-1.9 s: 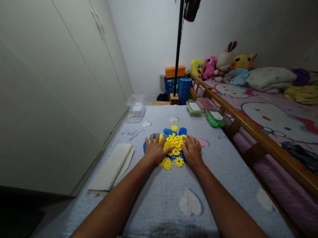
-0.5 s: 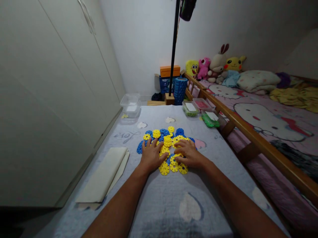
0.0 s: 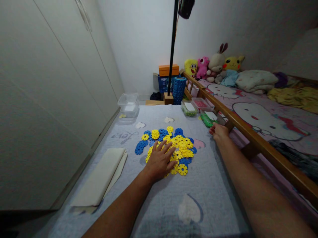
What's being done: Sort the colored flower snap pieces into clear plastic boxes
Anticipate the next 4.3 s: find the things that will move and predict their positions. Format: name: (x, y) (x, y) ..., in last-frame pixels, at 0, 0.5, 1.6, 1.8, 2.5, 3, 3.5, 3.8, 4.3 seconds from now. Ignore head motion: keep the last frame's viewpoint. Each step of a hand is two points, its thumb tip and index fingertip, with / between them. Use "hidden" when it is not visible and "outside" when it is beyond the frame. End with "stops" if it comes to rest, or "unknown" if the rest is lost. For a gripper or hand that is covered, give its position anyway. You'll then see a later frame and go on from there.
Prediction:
clear plastic box base: (211, 120) (209, 123) (172, 142) (171, 142) (168, 143) stops
clear lid with white label: (211, 116) (211, 118) (171, 137) (170, 138) (168, 139) (169, 141) (170, 139) (170, 140) (188, 132)
bunch of green flower snap pieces: (208, 122) (206, 124) (172, 144) (171, 145) (169, 146) (169, 149) (168, 149) (168, 148) (168, 145)
left hand: (175, 161)/(176, 149) (173, 159)/(170, 148) (168, 144)/(160, 144) (166, 147)/(158, 144) (161, 147)/(157, 142) (161, 148)/(157, 142) (160, 148)/(157, 142) (160, 148)/(158, 142) (161, 142)/(158, 146)
right hand: (213, 121)/(213, 123) (210, 123)/(213, 123) (177, 150)/(181, 152) (184, 155)/(188, 159) (173, 127)/(174, 128) (172, 130)/(176, 129) (176, 125)/(177, 124) (172, 129)/(174, 122) (196, 131)/(199, 126)

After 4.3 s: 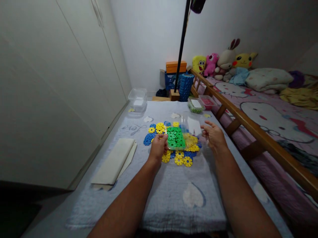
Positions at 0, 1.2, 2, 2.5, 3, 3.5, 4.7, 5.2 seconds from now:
clear plastic box base: (175, 138) (170, 130) (162, 115) (177, 137) (177, 138) (176, 137) (173, 130) (172, 130)
clear lid with white label: (194, 127) (195, 135) (193, 129) (184, 131) (179, 135) (178, 135) (173, 127) (172, 127)
left hand: (169, 134)/(165, 139) (163, 129)/(165, 130) (156, 125)/(155, 131) (172, 137)/(167, 146) (173, 140)/(165, 146) (173, 141)/(164, 145) unknown
right hand: (202, 126)/(205, 122) (203, 135)/(204, 130) (201, 132)/(203, 130) (194, 131)/(195, 130) (189, 134)/(189, 133) (187, 134)/(188, 134) (182, 137)/(184, 132) (179, 141)/(182, 133)

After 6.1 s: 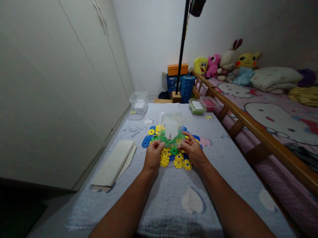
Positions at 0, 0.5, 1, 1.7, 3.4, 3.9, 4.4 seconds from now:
clear plastic box base: (171, 132) (163, 124) (148, 123) (133, 122) stops
clear lid with white label: (171, 128) (163, 120) (148, 118) (133, 116) stops
left hand: (166, 142)/(161, 146) (160, 136)/(155, 141) unknown
right hand: (180, 143)/(181, 133) (179, 142)/(182, 134) (181, 142)/(183, 134) (182, 142)/(184, 135) (189, 138)/(189, 135) (190, 142)/(188, 138) (186, 142)/(183, 137)

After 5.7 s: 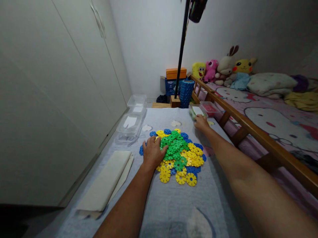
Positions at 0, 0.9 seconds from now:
left hand: (165, 146)/(161, 139) (169, 145)/(169, 140)

